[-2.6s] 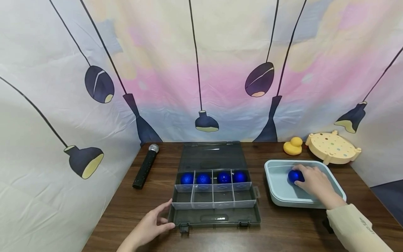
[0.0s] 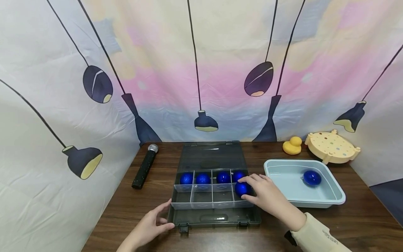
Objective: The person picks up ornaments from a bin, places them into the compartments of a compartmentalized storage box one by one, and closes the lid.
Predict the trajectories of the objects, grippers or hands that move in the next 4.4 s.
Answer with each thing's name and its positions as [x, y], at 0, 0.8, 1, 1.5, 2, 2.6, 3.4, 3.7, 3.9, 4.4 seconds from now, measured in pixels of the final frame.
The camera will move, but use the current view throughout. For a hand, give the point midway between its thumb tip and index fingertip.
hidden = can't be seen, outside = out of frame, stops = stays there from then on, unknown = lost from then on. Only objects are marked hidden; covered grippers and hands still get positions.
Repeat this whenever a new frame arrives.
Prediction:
shiny blue ball ornament: [312, 178] [312, 178] [312, 178] [312, 178] [312, 178] [311, 178] [311, 178] [309, 179] [309, 179] [302, 180]
right hand: [235, 190] [235, 194] [236, 194] [248, 183] [279, 176] [303, 178] [304, 178] [304, 179] [303, 180] [297, 181]

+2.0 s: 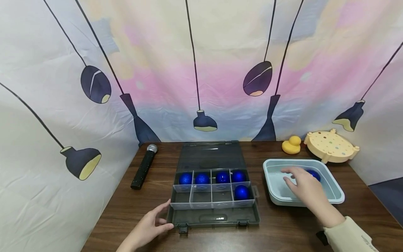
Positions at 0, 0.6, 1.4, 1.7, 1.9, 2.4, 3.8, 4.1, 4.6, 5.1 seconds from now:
shiny blue ball ornament: [312, 177] [310, 177] [310, 177] [309, 178] [308, 178] [302, 179] [268, 173] [258, 177] [246, 182] [230, 186]
right hand: [278, 176] [302, 177] [303, 178] [303, 178] [302, 179] [296, 180] [263, 173] [253, 177] [240, 183] [225, 188]

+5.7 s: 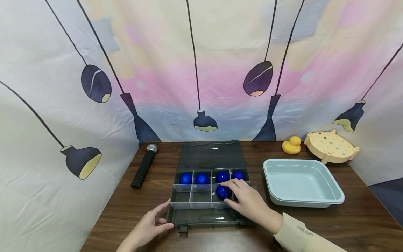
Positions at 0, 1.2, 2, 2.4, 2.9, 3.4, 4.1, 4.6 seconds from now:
right hand: [217, 193] [231, 177] [241, 169] stops

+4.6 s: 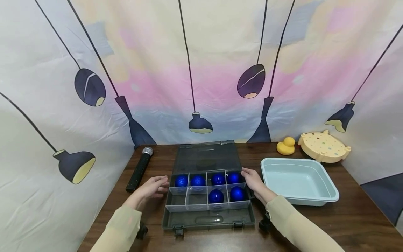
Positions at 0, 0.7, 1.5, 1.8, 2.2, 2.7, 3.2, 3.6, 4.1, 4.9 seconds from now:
left hand: [161, 179] [168, 174] [167, 174] [166, 172] [166, 169] [166, 167] [163, 172] [164, 176] [159, 182] [157, 193]
right hand: [237, 171] [237, 171] [237, 170] [237, 168] [237, 167] [238, 167] [243, 170] [243, 173] [244, 179] [243, 183]

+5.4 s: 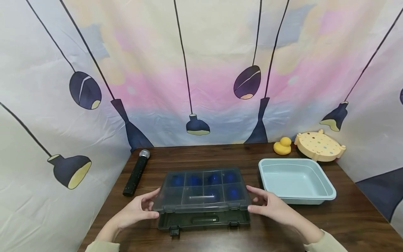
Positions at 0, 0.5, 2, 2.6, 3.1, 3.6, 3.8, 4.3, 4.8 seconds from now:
left hand: [153, 201] [156, 214] [162, 222] [164, 226] stops
right hand: [243, 197] [240, 207] [233, 220] [234, 221] [234, 222] [233, 222] [231, 221] [229, 220] [231, 216]

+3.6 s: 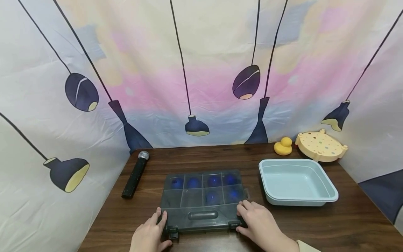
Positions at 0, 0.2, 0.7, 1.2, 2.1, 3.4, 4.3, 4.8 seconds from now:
right hand: [233, 225] [231, 224] [229, 223] [230, 219] [228, 225] [228, 218] [232, 213] [233, 212]

